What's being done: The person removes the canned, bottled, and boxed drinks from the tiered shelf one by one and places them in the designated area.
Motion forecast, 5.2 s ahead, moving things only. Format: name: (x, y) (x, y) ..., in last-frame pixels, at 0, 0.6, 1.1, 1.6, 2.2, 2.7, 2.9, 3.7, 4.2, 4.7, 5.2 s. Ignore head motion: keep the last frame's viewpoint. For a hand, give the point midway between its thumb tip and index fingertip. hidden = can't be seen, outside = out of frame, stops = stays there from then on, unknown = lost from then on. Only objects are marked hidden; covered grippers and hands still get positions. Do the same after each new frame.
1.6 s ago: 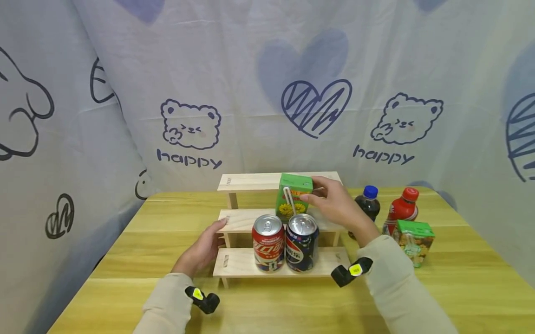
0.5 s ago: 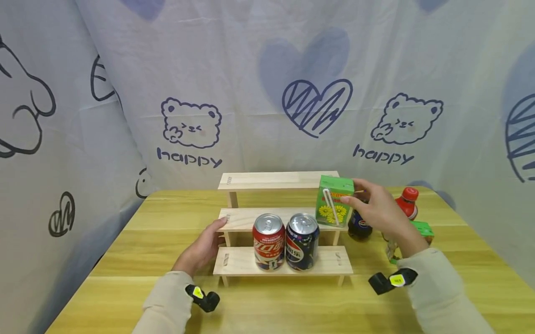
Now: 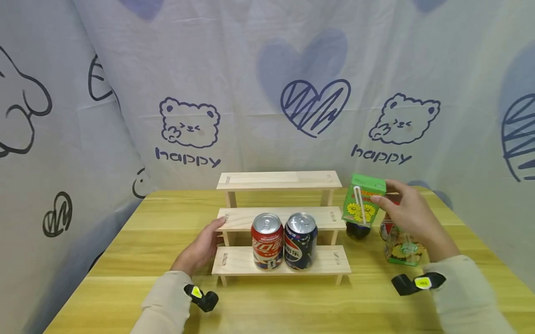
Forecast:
green drink carton with yellow flowers: (364, 200) (363, 221) (363, 233) stops
right hand: (366, 187) (364, 208) (366, 220) (370, 221) (370, 223) (368, 224) (347, 222) (299, 227) (299, 227) (302, 228) (307, 231)

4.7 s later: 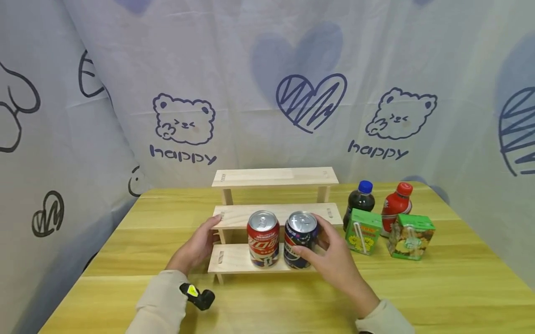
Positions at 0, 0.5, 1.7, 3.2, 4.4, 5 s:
blue Pepsi can: (301, 240) (306, 242) (350, 245) (418, 256) (423, 256) (423, 256)
right hand: (298, 226) (303, 228) (348, 231) (415, 243) (423, 242) (417, 228)

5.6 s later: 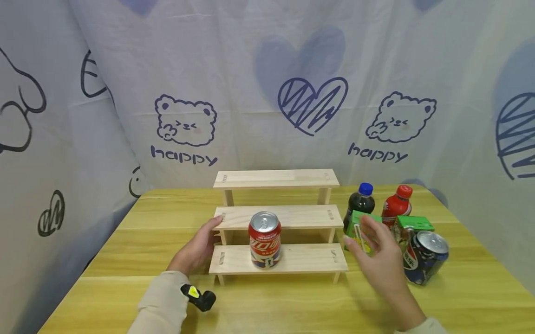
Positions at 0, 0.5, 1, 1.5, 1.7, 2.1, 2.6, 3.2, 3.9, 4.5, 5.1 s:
red Coca-Cola can: (265, 239) (265, 239) (265, 240) (264, 240) (264, 240) (271, 240) (286, 241) (314, 241) (349, 238) (368, 244) (371, 249)
right hand: (348, 222) (289, 234) (266, 232) (264, 228) (264, 229) (270, 229) (285, 231) (314, 230) (349, 228) (368, 234) (371, 239)

